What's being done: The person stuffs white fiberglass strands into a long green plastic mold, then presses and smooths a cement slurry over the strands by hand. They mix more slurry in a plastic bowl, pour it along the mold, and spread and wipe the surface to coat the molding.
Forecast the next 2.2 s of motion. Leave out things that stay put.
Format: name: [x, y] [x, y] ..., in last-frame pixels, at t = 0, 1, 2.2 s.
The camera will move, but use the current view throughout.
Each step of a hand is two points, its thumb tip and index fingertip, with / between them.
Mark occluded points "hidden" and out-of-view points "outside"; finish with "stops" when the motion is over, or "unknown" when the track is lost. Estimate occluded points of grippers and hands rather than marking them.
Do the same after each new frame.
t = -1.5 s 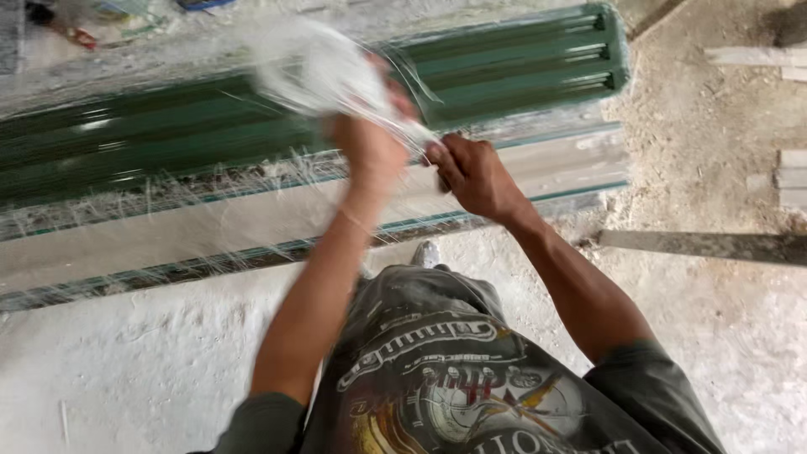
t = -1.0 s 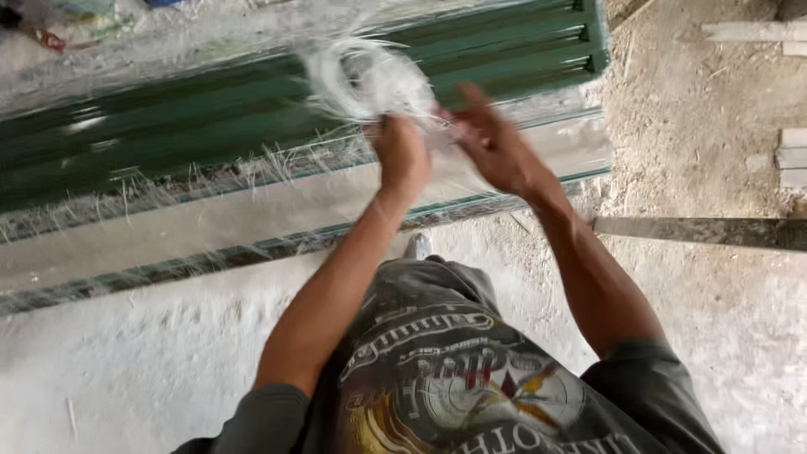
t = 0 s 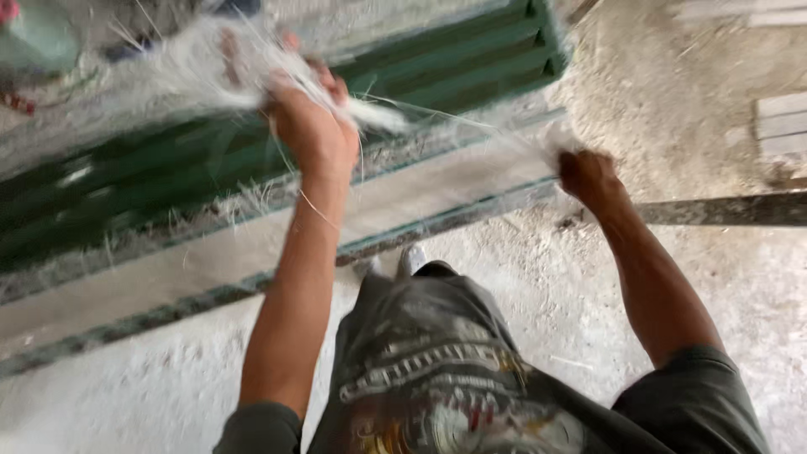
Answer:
bundle of white fiberglass strands: [258, 69] [434, 63] [244, 167]
left hand: [301, 72]/[316, 51] [453, 50]/[464, 34] [258, 157]/[227, 135]
right hand: [542, 135]/[554, 134] [531, 122]/[523, 118] [548, 110]/[545, 81]

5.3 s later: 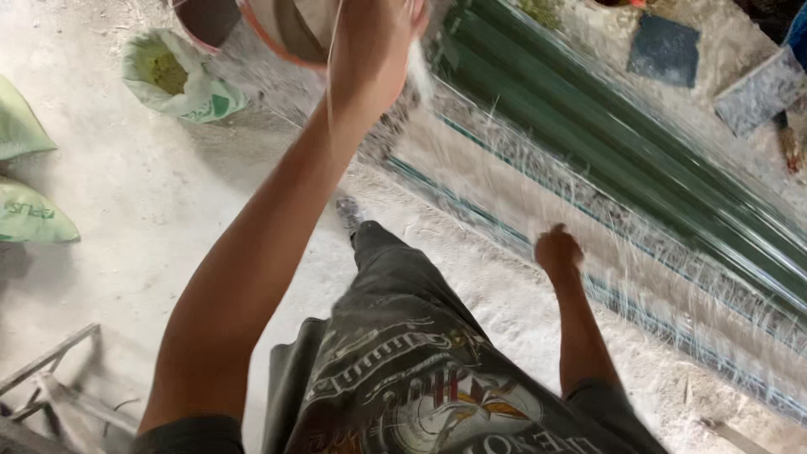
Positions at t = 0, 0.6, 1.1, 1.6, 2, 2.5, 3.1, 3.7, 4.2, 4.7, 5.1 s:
bundle of white fiberglass strands: [414, 57] outside outside outside hidden hidden hidden hidden hidden hidden hidden
white plastic scoop: hidden hidden hidden hidden hidden hidden hidden outside [352, 23] [331, 26] outside
left hand: outside outside outside outside outside outside outside outside [234, 67]/[242, 40] [236, 61]/[241, 50] [252, 89]/[254, 77]
right hand: [542, 229]/[558, 232] outside outside outside outside outside outside [139, 88]/[159, 81] [366, 81]/[370, 29] [322, 50]/[351, 28] [349, 20]/outside

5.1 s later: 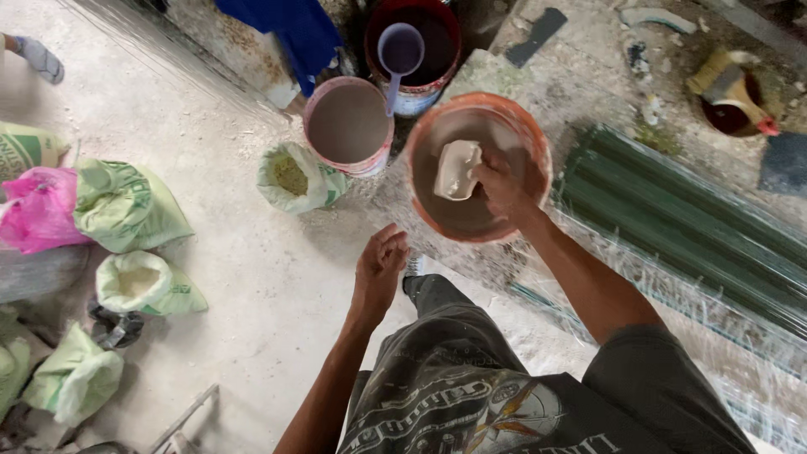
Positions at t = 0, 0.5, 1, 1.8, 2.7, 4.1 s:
white plastic scoop: [458, 170] [572, 254] [573, 262] outside outside outside
left hand: [400, 247]/[395, 228] [492, 290]/[482, 271] [518, 323]/[503, 302] [699, 413]/[669, 385] outside outside
right hand: [470, 171]/[457, 150] [575, 251]/[584, 229] [567, 248]/[582, 227] [769, 368]/[792, 342] outside outside

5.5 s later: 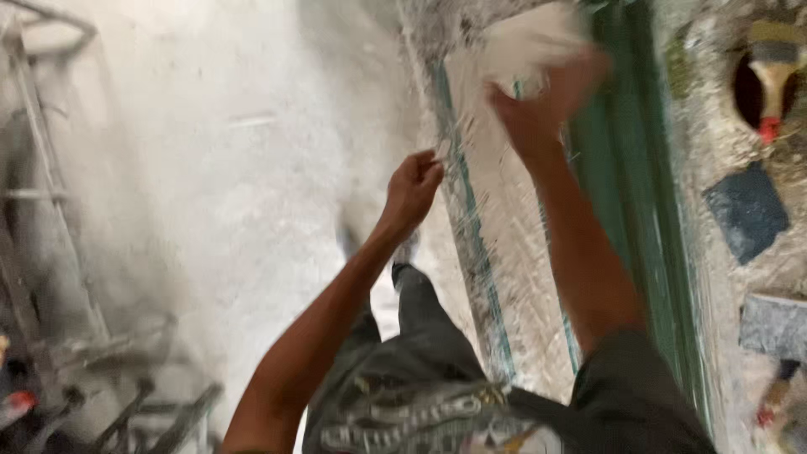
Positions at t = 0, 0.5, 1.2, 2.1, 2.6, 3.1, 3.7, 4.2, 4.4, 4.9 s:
white plastic scoop: [540, 48] [514, 41] [523, 45] hidden hidden hidden outside outside outside hidden
left hand: [438, 165]/[431, 150] [430, 139]/[424, 128] [439, 121]/[435, 110] [461, 63]/[461, 51] [450, 8]/[448, 5] [465, 7]/[462, 9] [433, 56]/[431, 54] [411, 95]/[406, 88] [409, 107]/[404, 100] [424, 208]/[421, 193]
right hand: [492, 68]/[542, 26] [484, 55]/[545, 17] [503, 58]/[582, 20] unknown

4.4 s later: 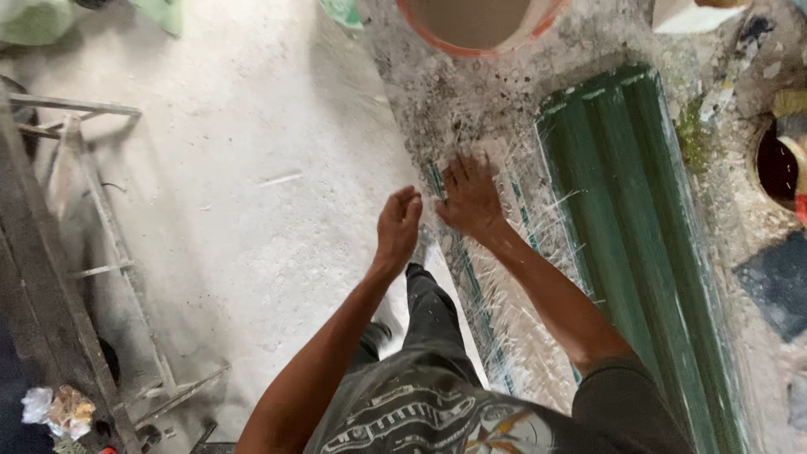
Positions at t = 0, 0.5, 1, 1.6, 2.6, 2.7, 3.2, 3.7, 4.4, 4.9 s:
left hand: [416, 201]/[412, 189] [437, 300]/[434, 281] [506, 443]/[498, 418] outside outside outside outside outside outside outside
right hand: [436, 200]/[448, 164] [464, 275]/[476, 241] [518, 425]/[530, 400] outside outside outside outside outside outside outside

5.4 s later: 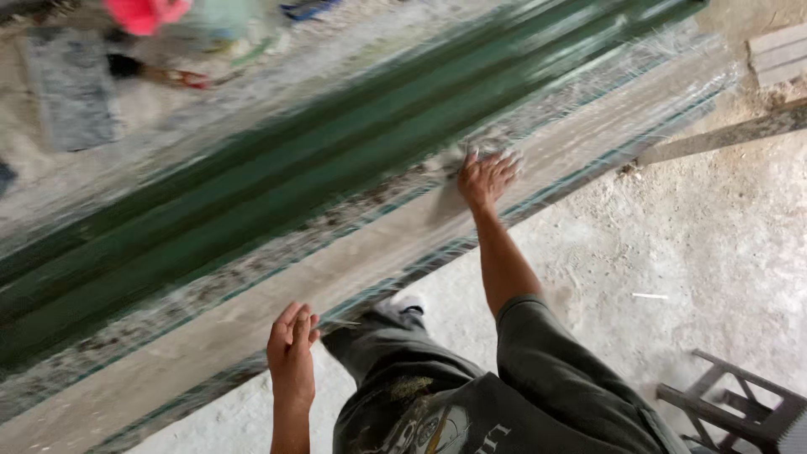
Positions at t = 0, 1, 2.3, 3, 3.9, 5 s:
left hand: [299, 314]/[295, 305] outside outside outside outside outside
right hand: [472, 149]/[506, 147] [131, 344]/[185, 336] outside outside outside outside

